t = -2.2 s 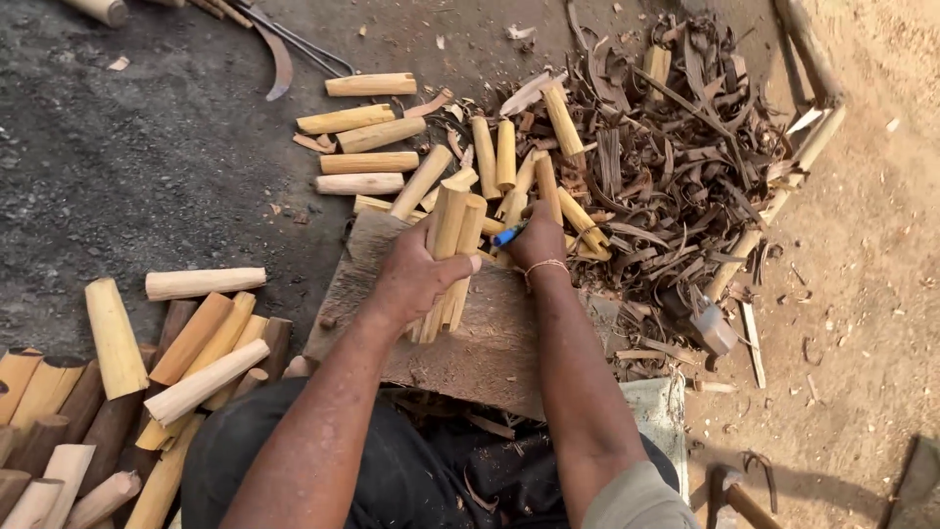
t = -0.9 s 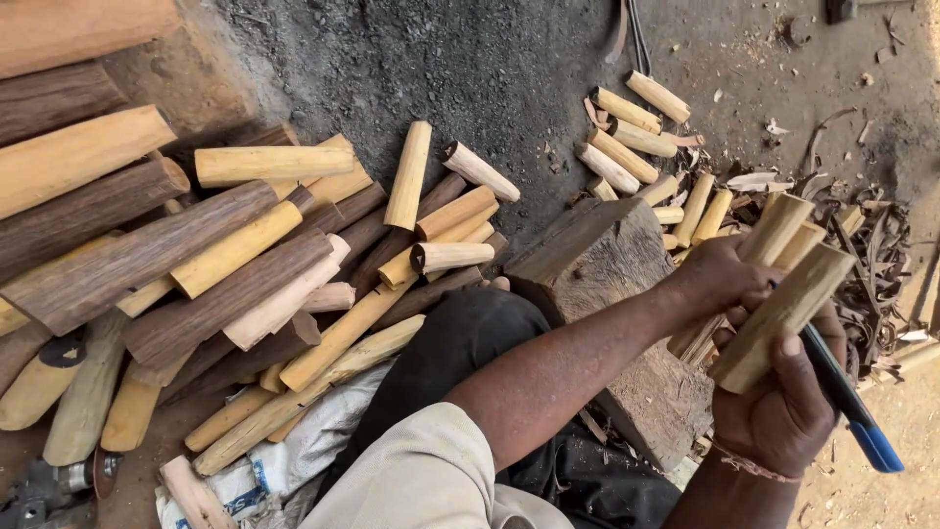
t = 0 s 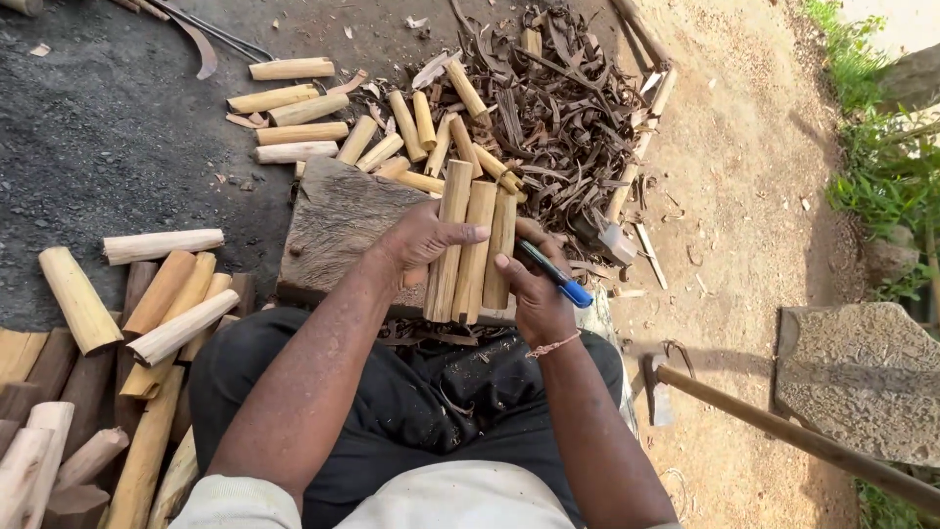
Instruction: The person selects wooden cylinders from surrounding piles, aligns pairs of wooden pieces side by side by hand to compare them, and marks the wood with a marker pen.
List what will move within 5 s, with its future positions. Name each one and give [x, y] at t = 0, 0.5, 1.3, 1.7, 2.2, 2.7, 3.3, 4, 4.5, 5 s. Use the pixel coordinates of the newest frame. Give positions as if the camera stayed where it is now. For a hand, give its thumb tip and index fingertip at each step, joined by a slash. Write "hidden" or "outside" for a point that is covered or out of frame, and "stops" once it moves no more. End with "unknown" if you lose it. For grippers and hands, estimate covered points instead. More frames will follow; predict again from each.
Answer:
blue marker pen: [554, 273] [513, 278] [535, 294] [552, 300] [573, 304] [627, 324] [598, 331] [606, 361] [503, 150] [597, 215]
long pale wooden cylinder: [446, 241] [417, 247] [446, 245] stops
short olive-tan wooden cylinder: [501, 250] [476, 259] [482, 249] stops
short orange-brown wooden cylinder: [464, 144] [464, 144] [464, 144] [464, 144] [464, 144] [464, 144] [464, 144] [464, 144] [498, 113] [590, 172]
orange wooden cylinder: [159, 292] [159, 292] [159, 292] [145, 262] [63, 230] [1, 365] [42, 325] stops
left hand: [485, 234]/[484, 216] [432, 244]/[391, 187] [91, 267]/[62, 252] [148, 273]/[132, 265] [41, 256]/[45, 223] [16, 408]/outside [336, 448]/[257, 400] unknown
right hand: [501, 257]/[513, 224] [478, 270]/[493, 242] [504, 276]/[516, 251] [525, 282]/[535, 259] [547, 287]/[554, 267] [597, 300]/[610, 289] [564, 317]/[566, 300] [584, 349]/[585, 321] [487, 154]/[504, 134] [567, 195]/[584, 184]

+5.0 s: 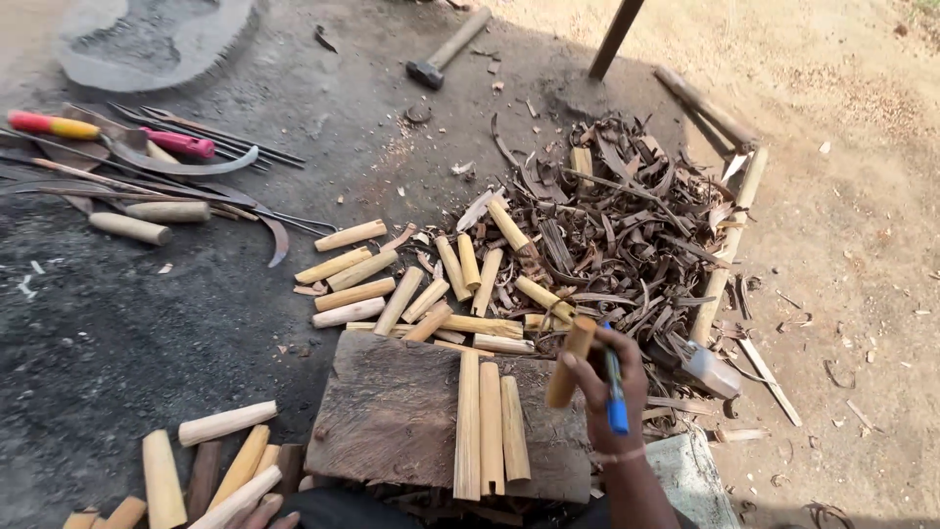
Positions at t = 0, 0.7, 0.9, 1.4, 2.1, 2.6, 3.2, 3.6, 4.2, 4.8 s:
blue marker pen: [614, 379] outside outside outside [495, 514] [492, 516] [495, 512] outside [476, 518] [490, 496]
long pale wooden cylinder: [467, 425] [467, 425] [467, 425] [441, 415] [420, 422] [432, 426] [442, 417] [422, 417] [431, 409] [430, 409]
short orange-brown wooden cylinder: [570, 361] [425, 493] [379, 420] [414, 403] [366, 428] [365, 437] [374, 431] [363, 430] stops
left hand: outside/[296, 504] [452, 468]/[429, 416] [415, 408]/[380, 364] [453, 417]/[421, 371] [381, 401]/[404, 354] [393, 407]/[407, 362] [402, 397]/[410, 359] [393, 394]/[394, 364] [401, 389]/[394, 362] [392, 394]/[388, 366]
right hand: [572, 361]/[593, 341] outside outside outside/[533, 495] [440, 515]/[467, 450] [446, 519]/[465, 462] [451, 508]/[474, 451] [468, 515]/[471, 471] [432, 484]/[439, 468] [444, 473]/[458, 457]

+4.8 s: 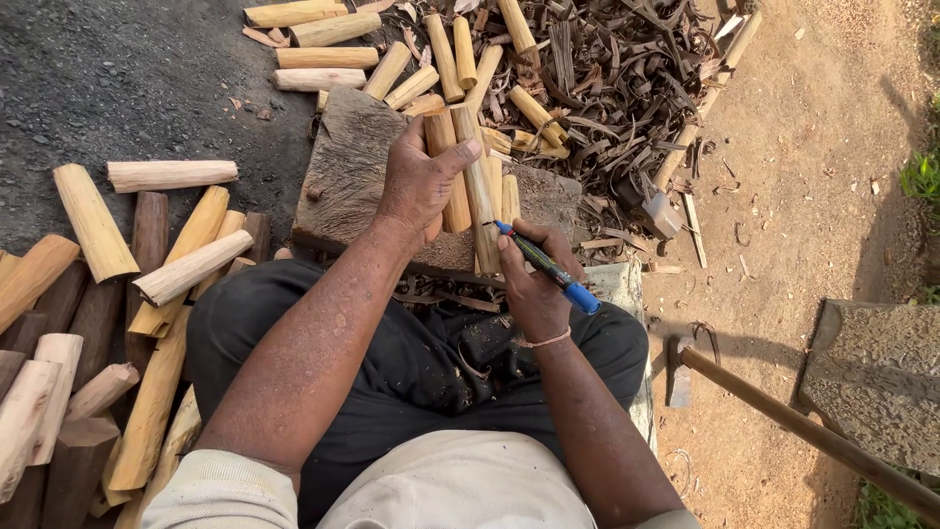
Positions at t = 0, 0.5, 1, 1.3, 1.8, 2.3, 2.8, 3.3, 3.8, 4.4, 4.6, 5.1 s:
blue marker pen: [546, 267] [615, 293] [607, 314] [556, 266] [592, 265] [574, 275] [562, 273] [559, 272] [560, 268] [566, 268] [564, 267] [588, 283]
long pale wooden cylinder: [477, 188] [315, 216] [145, 340] [127, 322] stops
short olive-tan wooden cylinder: [510, 198] [510, 198] [510, 198] [510, 198] [540, 217] [524, 212] [516, 217] [520, 214] [521, 213] [512, 208] stops
short orange-brown wooden cylinder: [448, 170] [266, 171] [121, 149] [455, 167] [471, 189] [492, 204] [485, 203] [490, 212] [493, 208] [482, 203] stops
left hand: [476, 146]/[463, 121] [320, 195]/[291, 128] [153, 98]/[140, 65] [486, 134]/[479, 117] [505, 170]/[499, 160] [517, 193]/[524, 170] [498, 141]/[515, 159] [517, 161]/[527, 164] [528, 174]/[525, 165] [510, 161]/[509, 154] [507, 160]/[503, 151] [514, 173]/[501, 155]
right hand: [504, 240]/[519, 229] [577, 268]/[585, 259] [578, 276]/[583, 256] [522, 249]/[547, 220] [558, 259]/[550, 221] [518, 253]/[540, 215] [514, 258]/[532, 216] [512, 256]/[534, 215] [513, 254]/[537, 214] [525, 251]/[533, 215] [525, 250]/[533, 218] [555, 260]/[552, 233]

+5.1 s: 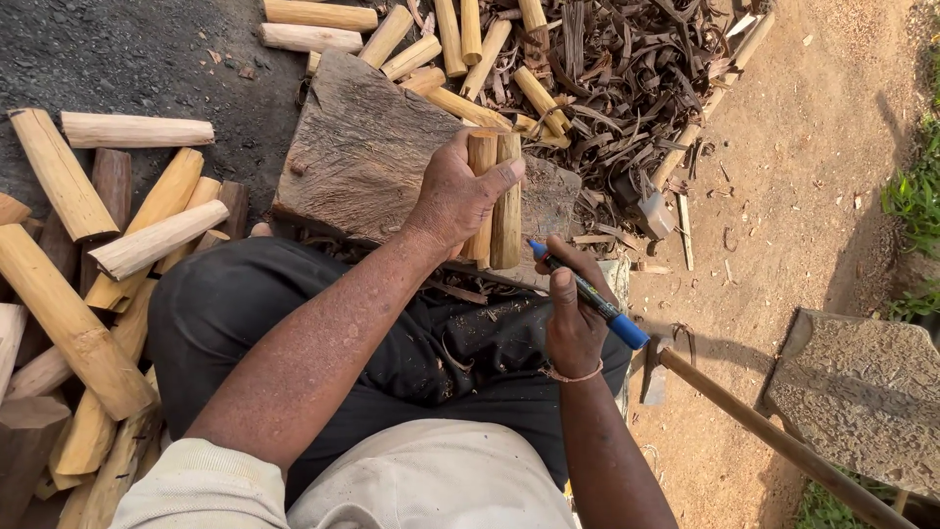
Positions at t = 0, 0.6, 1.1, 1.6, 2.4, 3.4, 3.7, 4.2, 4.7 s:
blue marker pen: [587, 294] [565, 305] [566, 299] [622, 324] [541, 272] [531, 261] [533, 261] [590, 274] [560, 293]
medium notched wooden cylinder: [497, 222] [497, 222] [497, 222] [497, 222] [497, 222] [499, 192] [499, 193] [506, 185] [504, 179]
short olive-tan wooden cylinder: [507, 201] [503, 199] [504, 196] [83, 202] outside stops
short orange-brown wooden cylinder: [479, 197] [477, 194] [475, 187] [63, 98] [322, 107] [469, 174] [471, 176] [470, 167] [464, 164]
left hand: [519, 167]/[506, 144] [516, 167]/[500, 143] [517, 162]/[500, 137] [119, 112]/[37, 66] [388, 76]/[360, 25] [505, 150]/[494, 123] [508, 155]/[495, 125] [498, 135]/[497, 111] [491, 136]/[487, 107]
right hand: [556, 267]/[553, 236] [523, 267]/[528, 260] [523, 264]/[530, 260] [589, 290]/[594, 280] [508, 246]/[534, 217] [487, 245]/[508, 203] [487, 244]/[511, 203] [582, 265]/[573, 225] [519, 255]/[531, 240]

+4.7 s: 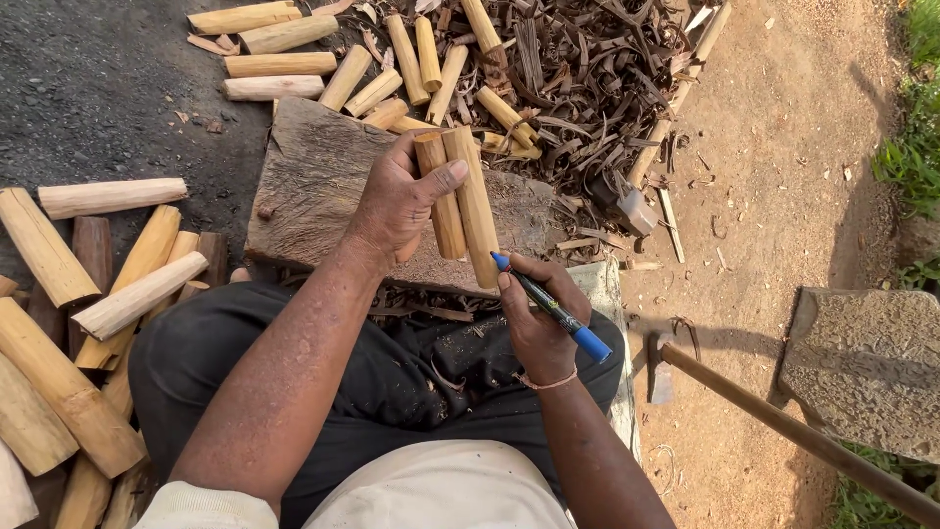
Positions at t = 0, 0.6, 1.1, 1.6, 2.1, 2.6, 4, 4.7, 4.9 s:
blue marker pen: [551, 307] [541, 300] [576, 301] [570, 308] [525, 257] [554, 229] [549, 206] [556, 210] [556, 213]
medium notched wooden cylinder: [473, 207] [469, 208] [452, 215] outside outside stops
short orange-brown wooden cylinder: [441, 195] [438, 196] [415, 200] outside [447, 237] [538, 187] [527, 166] [530, 173] [539, 168]
thick yellow wooden cylinder: [480, 23] [480, 23] [480, 23] [480, 23] [480, 23] [480, 23] [467, 161] outside outside
left hand: [460, 166]/[456, 139] [460, 168]/[453, 141] [441, 171]/[431, 139] outside [482, 238]/[465, 189] [470, 82]/[438, 61] [519, 175]/[497, 136] outside [255, 45]/outside
right hand: [505, 275]/[515, 259] [496, 265]/[505, 254] [542, 275]/[545, 261] [541, 288]/[543, 280] [510, 270]/[496, 213] [534, 194]/[537, 183] [534, 179]/[519, 154] [524, 186]/[531, 163] [536, 181]/[542, 164]

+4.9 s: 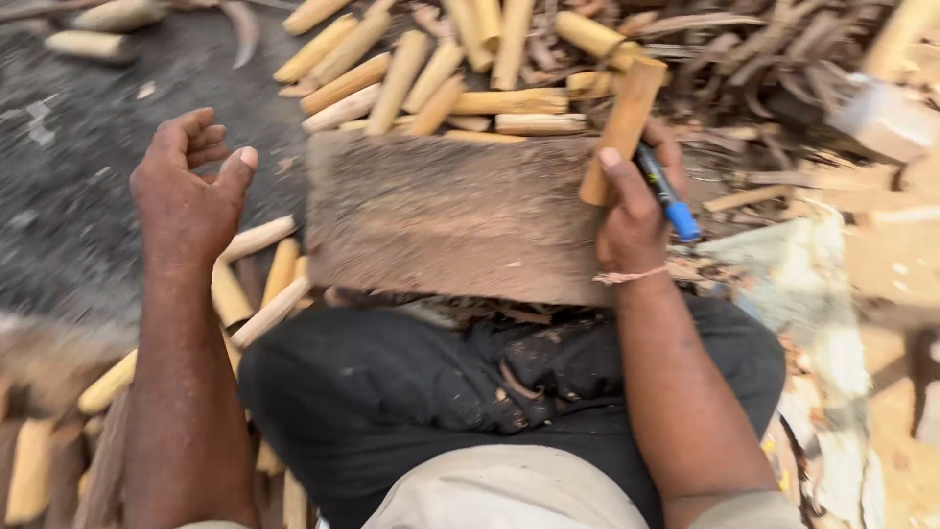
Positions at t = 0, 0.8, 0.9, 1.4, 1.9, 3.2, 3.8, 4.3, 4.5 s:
blue marker pen: [665, 193] [670, 194] [659, 189] [592, 196] [567, 241] [513, 212] [525, 212] [539, 200] [544, 209]
short orange-brown wooden cylinder: [623, 131] [641, 131] [635, 129] [563, 143] [519, 211] [463, 192] [481, 214] [468, 212] [467, 205]
yellow notched wooden cylinder: [599, 40] [597, 39] [564, 35] [394, 184] [443, 180] [372, 153] [395, 158] [413, 165] [412, 157]
left hand: [252, 155]/[211, 112] [573, 58]/[565, 22] [542, 68]/[533, 28] [400, 179]/[389, 147] [435, 164]/[446, 136] [366, 129]/[364, 113] [388, 145]/[386, 116] [406, 154]/[405, 114] [394, 139]/[391, 115]
right hand: [613, 157]/[635, 119] [635, 147]/[649, 122] [629, 142]/[642, 119] [545, 178]/[584, 133] [527, 226]/[543, 191] [467, 220]/[473, 178] [478, 228]/[496, 175] [513, 185]/[497, 161] [489, 193]/[501, 177]

